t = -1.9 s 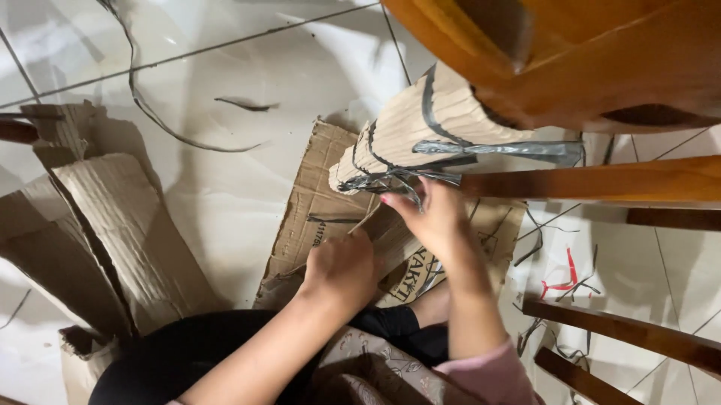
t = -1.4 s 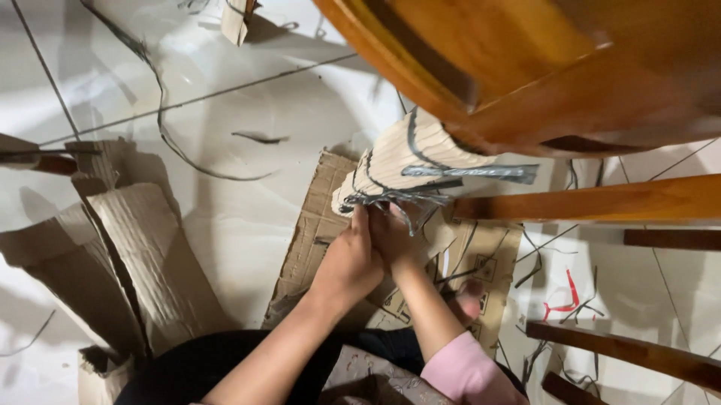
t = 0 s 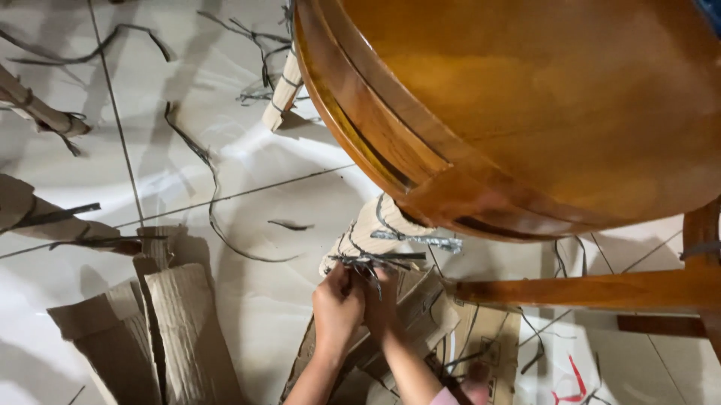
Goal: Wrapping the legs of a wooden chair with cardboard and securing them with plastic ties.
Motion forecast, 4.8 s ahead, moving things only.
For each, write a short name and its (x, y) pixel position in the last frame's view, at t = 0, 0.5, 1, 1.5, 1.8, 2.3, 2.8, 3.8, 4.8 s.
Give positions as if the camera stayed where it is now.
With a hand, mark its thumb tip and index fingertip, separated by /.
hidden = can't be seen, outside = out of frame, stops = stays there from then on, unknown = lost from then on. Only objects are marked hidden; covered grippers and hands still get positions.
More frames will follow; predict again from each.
corrugated cardboard strip: (417, 318) (417, 318) (407, 313) (415, 282) (446, 285) (458, 281) (377, 361) (429, 320) (446, 269)
gray plastic tie: (355, 262) (342, 253) (328, 270) (328, 270) (328, 270) (328, 270) (328, 270) (328, 270) hidden
left hand: (353, 276)/(356, 282) (340, 278)/(342, 276) (364, 332)/(358, 330) (377, 312)/(373, 287) (410, 338)/(409, 318) (373, 352)/(375, 351) (410, 392)/(423, 377) outside outside
right hand: (358, 270)/(347, 276) (351, 276)/(345, 278) (428, 351)/(430, 332) (430, 346)/(441, 331) (428, 341)/(431, 311) (503, 333)/(500, 324) (435, 390)/(433, 358) (455, 370)/(454, 330) (361, 384)/(354, 376)

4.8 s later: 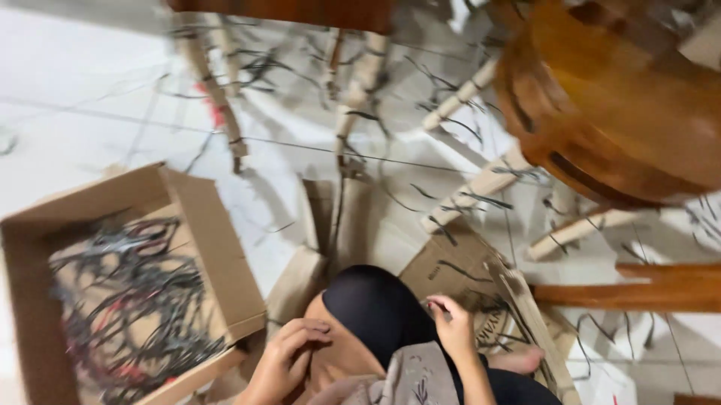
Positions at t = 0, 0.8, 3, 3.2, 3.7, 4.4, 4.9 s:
bunch of gray and red plastic ties: (130, 321) (130, 321) outside outside outside outside outside
left hand: (310, 352)/(328, 340) outside outside outside outside (473, 374)/(451, 361) (406, 301)/(395, 296)
right hand: (434, 306)/(431, 298) (171, 328)/(151, 324) outside outside outside outside outside

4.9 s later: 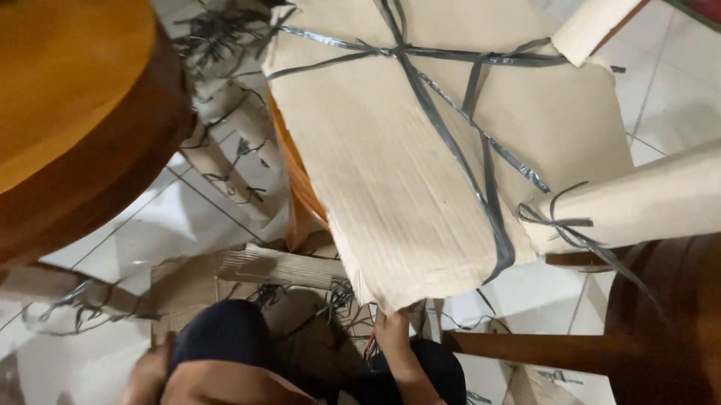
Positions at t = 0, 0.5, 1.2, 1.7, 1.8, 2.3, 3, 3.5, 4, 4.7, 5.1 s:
corrugated cardboard strip: (284, 268) (284, 268) (284, 268) (284, 268) (284, 268) (304, 282) (331, 300) (373, 315) (358, 340) (329, 303) (325, 299)
bunch of gray and red plastic ties: (360, 315) (363, 310) (322, 298) (329, 324) (329, 324) (329, 324) (342, 322) (317, 340) stops
wooden chair with cardboard-covered seat: (434, 158) (434, 158) (434, 158) (424, 144) (424, 144) (427, 165) (423, 160) (411, 192) stops
left hand: (175, 342)/(173, 343) (191, 346)/(190, 324) (259, 300)/(257, 274) (273, 290)/(275, 271) (274, 290)/(277, 271) (286, 295)/(292, 277) (297, 312)/(303, 294) (321, 356)/(324, 347) (325, 381)/(323, 330) (282, 310)/(290, 307) (285, 306)/(295, 299)
right hand: (378, 308)/(373, 297) (378, 338)/(360, 323) (309, 317)/(291, 306) (286, 227)/(302, 222) (289, 227)/(296, 225) (305, 277)/(305, 264) (356, 315)/(360, 310) (352, 320)/(365, 320) (343, 358)/(340, 343) (360, 328)/(358, 320) (345, 325)/(344, 313)

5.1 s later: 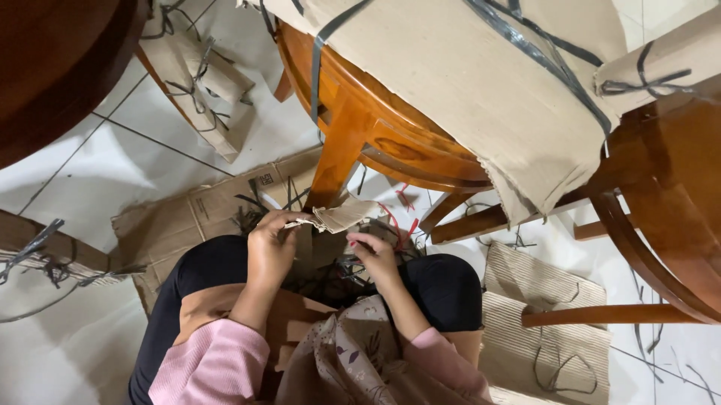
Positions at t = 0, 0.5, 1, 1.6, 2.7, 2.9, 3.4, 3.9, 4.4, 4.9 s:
corrugated cardboard strip: (338, 217) (336, 212) (337, 189) (318, 170) (314, 178) (300, 175) (272, 170) (242, 159) stops
gray plastic tie: hidden hidden hidden hidden (364, 210) (358, 200) (355, 177) (343, 182) (348, 189) (349, 193)
left hand: (299, 230)/(310, 220) (323, 232)/(318, 224) (343, 181)/(323, 171) (356, 181)/(336, 176) (330, 168)/(328, 144) (336, 168)/(322, 145) (331, 163)/(323, 162) (331, 184)/(334, 182) (352, 202)/(361, 187) (344, 197)/(341, 189)
right hand: (352, 245)/(349, 235) (347, 215)/(354, 197) (372, 194)/(375, 186) (373, 189)/(381, 179) (375, 174)/(369, 166) (375, 161)/(377, 158) (400, 188)/(400, 184) (354, 190)/(357, 178) (342, 219)/(340, 213) (339, 200)/(354, 173)

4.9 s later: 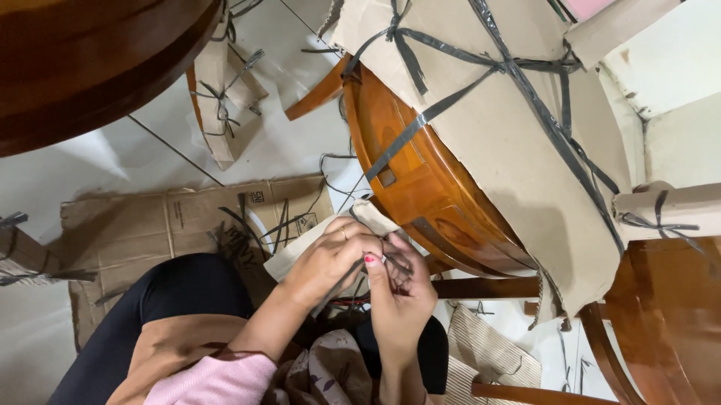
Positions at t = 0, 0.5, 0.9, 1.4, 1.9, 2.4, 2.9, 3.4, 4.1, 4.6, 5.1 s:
gray plastic tie: (381, 256) (366, 258) (378, 247) (372, 259) (378, 262) (361, 251) (354, 244) (361, 242) (362, 261) (378, 256) (378, 256)
left hand: (372, 258)/(376, 252) (372, 257)/(380, 243) (372, 240)/(377, 225) (361, 267)/(364, 264) (366, 258)/(372, 249) (337, 228)/(347, 245) (318, 213)/(335, 241) (359, 245)/(352, 226) (361, 251)/(368, 266) (370, 255)/(362, 247) (361, 262)/(364, 254)
right hand: (370, 262)/(389, 239) (379, 269)/(379, 262) (372, 268)/(366, 256) (380, 269)/(371, 266) (388, 275)/(391, 267) (383, 286)/(382, 286) (382, 255)/(379, 262) (374, 245)/(374, 254) (372, 246)/(369, 256) (386, 280)/(390, 279) (363, 272)/(364, 265)

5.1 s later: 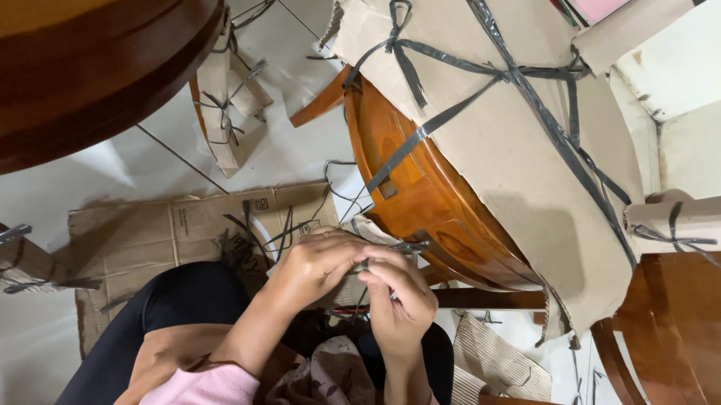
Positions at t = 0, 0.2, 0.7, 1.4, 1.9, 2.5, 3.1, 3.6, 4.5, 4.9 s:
gray plastic tie: (377, 254) (365, 259) (363, 249) (367, 257) (358, 252) (367, 247) (358, 250) (365, 246) (371, 241) (371, 241)
left hand: (361, 261)/(363, 253) (354, 259)/(363, 252) (352, 243)/(354, 241) (358, 256)/(351, 221) (344, 246)/(342, 220) (359, 262)/(349, 226) (352, 259)/(345, 217) (344, 246)/(342, 229) (306, 334)/(312, 324) (327, 364)/(325, 361)
right hand: (362, 272)/(363, 265) (369, 264)/(377, 252) (366, 265)/(370, 255) (367, 265)/(368, 253) (369, 253)/(365, 248) (375, 252)/(364, 249) (363, 264)/(363, 252) (389, 257)/(391, 246) (346, 309)/(342, 301) (336, 312)/(331, 290)

